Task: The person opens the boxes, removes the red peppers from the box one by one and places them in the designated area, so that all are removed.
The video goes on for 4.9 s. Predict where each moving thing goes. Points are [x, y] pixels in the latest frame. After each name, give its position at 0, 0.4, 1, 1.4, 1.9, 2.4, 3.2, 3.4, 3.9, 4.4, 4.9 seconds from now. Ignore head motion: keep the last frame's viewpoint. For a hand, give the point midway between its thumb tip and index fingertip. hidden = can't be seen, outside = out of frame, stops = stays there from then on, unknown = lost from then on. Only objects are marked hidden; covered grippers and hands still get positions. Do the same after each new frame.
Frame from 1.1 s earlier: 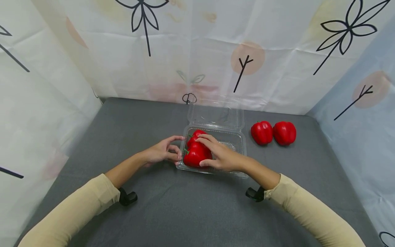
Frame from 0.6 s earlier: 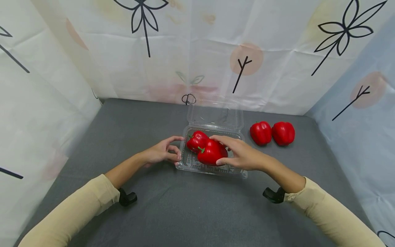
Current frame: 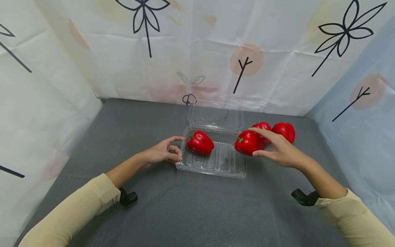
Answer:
red bell pepper: [249, 143] [272, 145] [286, 151] [289, 153] stops
right hand: [251, 144] [273, 147] [288, 151] [291, 151] [294, 149] [290, 144] [245, 132] [233, 134] [216, 137] [206, 141] [200, 143]

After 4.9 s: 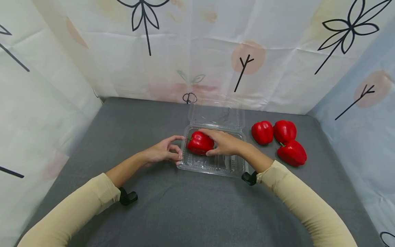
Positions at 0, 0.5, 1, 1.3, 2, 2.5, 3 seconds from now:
red bell pepper: [201, 143] [201, 145] [207, 145] [221, 145] [257, 140] [265, 150] hidden
right hand: [201, 142] [203, 143] [210, 144] [224, 144] [264, 141] [271, 151] unknown

